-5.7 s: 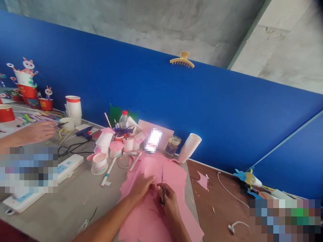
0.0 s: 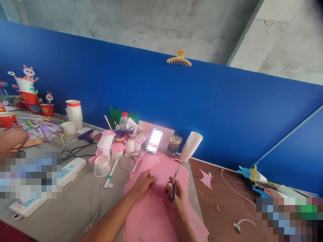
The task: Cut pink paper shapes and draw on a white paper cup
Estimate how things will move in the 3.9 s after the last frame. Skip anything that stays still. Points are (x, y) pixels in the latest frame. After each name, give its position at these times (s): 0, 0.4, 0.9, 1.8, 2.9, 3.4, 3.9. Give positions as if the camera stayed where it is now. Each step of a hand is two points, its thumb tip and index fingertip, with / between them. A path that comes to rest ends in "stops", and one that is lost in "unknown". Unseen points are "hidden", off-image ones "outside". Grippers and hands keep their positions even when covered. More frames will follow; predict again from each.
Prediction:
black-handled scissors: (174, 182) (177, 181) (170, 184) (166, 185) (166, 185) (167, 184) (174, 180)
right hand: (168, 181)/(167, 179) (174, 180)/(171, 178) (166, 182)/(163, 184) (162, 184)/(160, 188) (162, 183)/(159, 189) (162, 183)/(161, 187) (173, 186)/(179, 178)

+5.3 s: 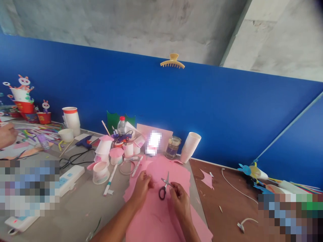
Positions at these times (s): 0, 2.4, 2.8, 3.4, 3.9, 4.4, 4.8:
black-handled scissors: (167, 184) (168, 185) (166, 183) (168, 175) (160, 184) (166, 180) (165, 181)
round pink paper cutout: (155, 171) (156, 172) (148, 168) (152, 170) (153, 173) (158, 177) (154, 171)
left hand: (152, 174)/(150, 175) (152, 172)/(150, 175) (147, 169)/(144, 173) (149, 170)/(146, 174) (154, 174)/(158, 174) (156, 175)/(158, 176) (151, 170)/(147, 176)
right hand: (170, 186)/(169, 184) (143, 197)/(138, 191) (175, 183)/(170, 183) (179, 182)/(173, 180) (161, 183)/(159, 179) (168, 183)/(166, 174) (162, 184)/(162, 180)

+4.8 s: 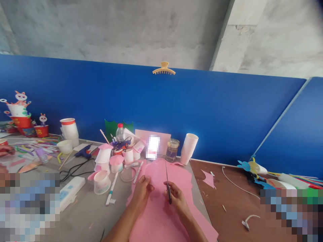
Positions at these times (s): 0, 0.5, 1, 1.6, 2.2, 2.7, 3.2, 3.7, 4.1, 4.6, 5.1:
black-handled scissors: (168, 185) (179, 183) (179, 184) (162, 193) (161, 196) stops
round pink paper cutout: (156, 175) (161, 180) (163, 181) (147, 171) stops
left hand: (152, 176)/(149, 181) (155, 179)/(153, 184) (162, 185)/(158, 188) (147, 174)/(145, 175) (149, 174)/(146, 174) (150, 175)/(147, 174) (149, 176)/(148, 177) stops
right hand: (164, 189)/(164, 184) (170, 183)/(174, 179) (170, 185)/(174, 181) (159, 196)/(158, 196) (157, 200)/(158, 202) stops

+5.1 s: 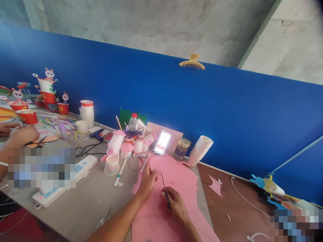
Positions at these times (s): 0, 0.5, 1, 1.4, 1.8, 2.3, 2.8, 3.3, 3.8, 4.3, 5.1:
black-handled scissors: (165, 189) (165, 190) (165, 189) (165, 190) (171, 183) (171, 185) (172, 187) (171, 185) (168, 193) stops
round pink paper cutout: (157, 165) (156, 165) (156, 165) (156, 164) (154, 164) (166, 166) (174, 171) (176, 172) (180, 175) (185, 178) (185, 182)
left hand: (157, 170)/(155, 170) (157, 170)/(156, 168) (157, 170)/(155, 168) (156, 168)/(154, 167) (154, 166)/(152, 167) (158, 170)/(155, 173) (161, 173)/(157, 178) (162, 174)/(158, 178) (164, 176)/(160, 179) (167, 181)/(167, 178) (169, 181)/(165, 184)
right hand: (161, 191)/(161, 196) (160, 191)/(162, 195) (160, 191)/(161, 195) (161, 193)/(161, 195) (172, 190)/(174, 180) (175, 196)/(171, 183) (174, 197)/(170, 184) (174, 196)/(171, 183) (182, 179)/(177, 178) (173, 183)/(173, 188) (171, 181)/(170, 185)

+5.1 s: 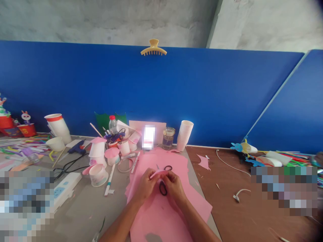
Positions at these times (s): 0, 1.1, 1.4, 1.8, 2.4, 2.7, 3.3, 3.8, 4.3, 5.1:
round pink paper cutout: (159, 173) (135, 173) (136, 173) (137, 174) (152, 179) (158, 181) (164, 195) stops
white and blue glue stick: hidden hidden hidden hidden (176, 161) (170, 165) (167, 168) (161, 176) (164, 179) (158, 174)
left hand: (160, 173)/(156, 177) (154, 178)/(152, 179) unknown
right hand: (161, 173)/(161, 177) (141, 148)/(139, 148) (130, 152)/(131, 153) (131, 154)/(131, 153) (180, 164)/(173, 165) (176, 169)/(170, 167) (173, 171)/(168, 172) (169, 175)/(166, 174) (168, 177)/(164, 178) (190, 165)/(186, 165)

